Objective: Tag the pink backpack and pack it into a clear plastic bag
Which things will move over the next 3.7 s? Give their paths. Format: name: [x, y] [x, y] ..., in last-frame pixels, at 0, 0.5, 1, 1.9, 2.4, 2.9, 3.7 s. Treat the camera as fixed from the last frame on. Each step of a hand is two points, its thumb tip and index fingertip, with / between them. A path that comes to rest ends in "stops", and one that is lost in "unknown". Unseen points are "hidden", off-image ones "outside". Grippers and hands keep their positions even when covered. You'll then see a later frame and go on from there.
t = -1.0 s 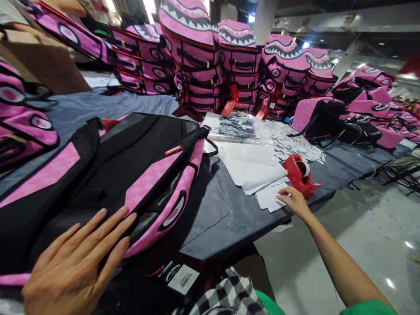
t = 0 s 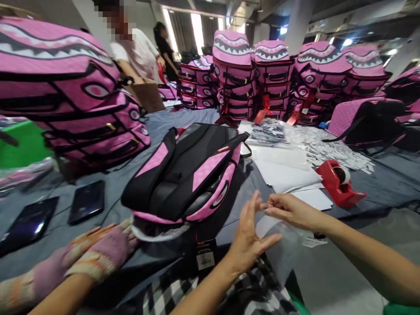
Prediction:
translucent white wrapping sheet: [283, 245] [261, 240] [245, 238] [241, 246] [232, 246] stops
black hang tag with barcode: [205, 256] [205, 256] [216, 253] [236, 247] [222, 242] stops
left hand: [275, 235]/[258, 197] [240, 221]/[243, 217] [218, 244]/[220, 234] [205, 239]/[212, 243] [196, 239]/[184, 240] [194, 229]/[198, 226] [196, 220]/[196, 220]
right hand: [265, 209]/[275, 213] [243, 217]/[246, 215] [243, 212]/[245, 218] [202, 226]/[217, 224] [196, 227]/[203, 226] [195, 226]/[205, 226] [197, 214]/[208, 215]

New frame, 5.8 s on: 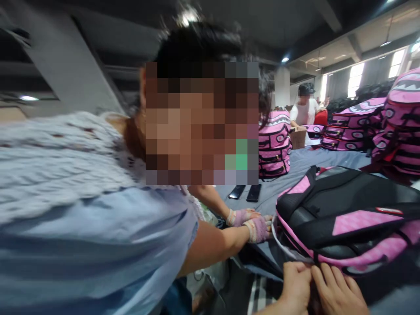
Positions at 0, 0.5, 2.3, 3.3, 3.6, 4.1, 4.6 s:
left hand: [320, 264]/[313, 269] [322, 268]/[324, 269] [333, 281]/[324, 281] [321, 269]/[329, 275] [325, 270]/[329, 278] [329, 271]/[330, 278] [331, 271]/[328, 272]
right hand: [320, 278]/[309, 270] [321, 265]/[320, 275] unknown

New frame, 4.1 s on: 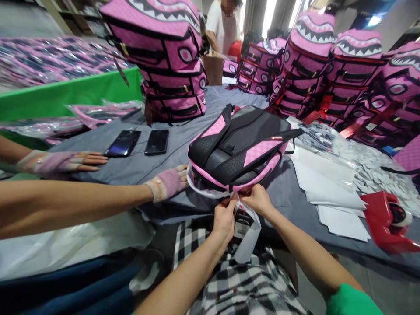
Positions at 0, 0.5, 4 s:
pink and black backpack: [241, 151] [241, 151] [255, 148]
translucent white wrapping sheet: [248, 234] [255, 242] hidden
left hand: [239, 200]/[239, 203] [240, 199]/[238, 199] [206, 111]/[208, 123]
right hand: [239, 202]/[240, 204] [233, 201]/[231, 205] [217, 129]/[210, 119]

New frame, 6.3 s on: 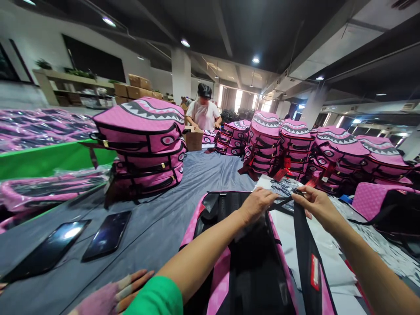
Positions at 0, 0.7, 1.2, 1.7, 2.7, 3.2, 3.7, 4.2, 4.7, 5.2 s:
pink and black backpack: [236, 258] [235, 257] [233, 247] [216, 230] [226, 259] [224, 255] [227, 260] [222, 254] stops
left hand: [273, 199]/[279, 198] [257, 273]/[256, 284] [215, 192]/[212, 195] [212, 191]/[211, 194] [233, 216]/[223, 203] [230, 225]/[227, 211] [229, 215]/[227, 205] [239, 271]/[232, 268] [233, 256]/[234, 251] [227, 247]/[230, 230]
right hand: [289, 194]/[291, 194] [237, 198]/[244, 194] [239, 201]/[241, 194] [237, 205]/[238, 196] [229, 206]/[233, 203] [245, 203]/[241, 195] [234, 210]/[230, 202] [221, 231]/[217, 220] [221, 285]/[219, 278] outside

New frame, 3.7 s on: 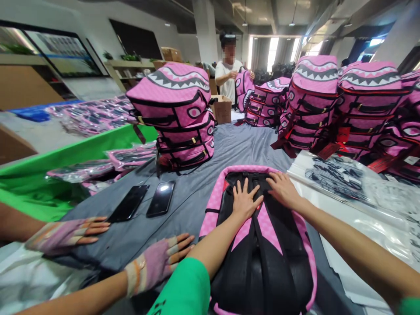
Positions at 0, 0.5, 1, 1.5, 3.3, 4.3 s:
pink and black backpack: [258, 241] [253, 237] [256, 242] [255, 237] [257, 233] [263, 299]
left hand: [261, 198]/[258, 187] [274, 272]/[265, 263] [265, 248]/[267, 241] [259, 232]/[262, 215] [265, 216]/[264, 198] [243, 244]/[234, 241]
right hand: [266, 194]/[262, 185] [252, 214]/[248, 202] [253, 276]/[250, 267] [250, 303]/[252, 293] unknown

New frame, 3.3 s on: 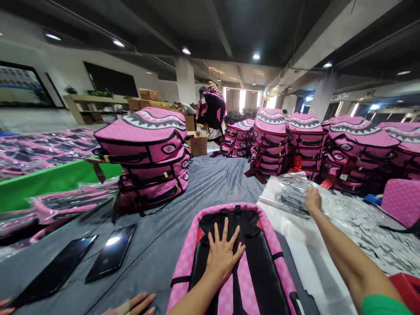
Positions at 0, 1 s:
pink and black backpack: [233, 267] outside
left hand: [241, 245]/[238, 225] [213, 278]/[204, 278]

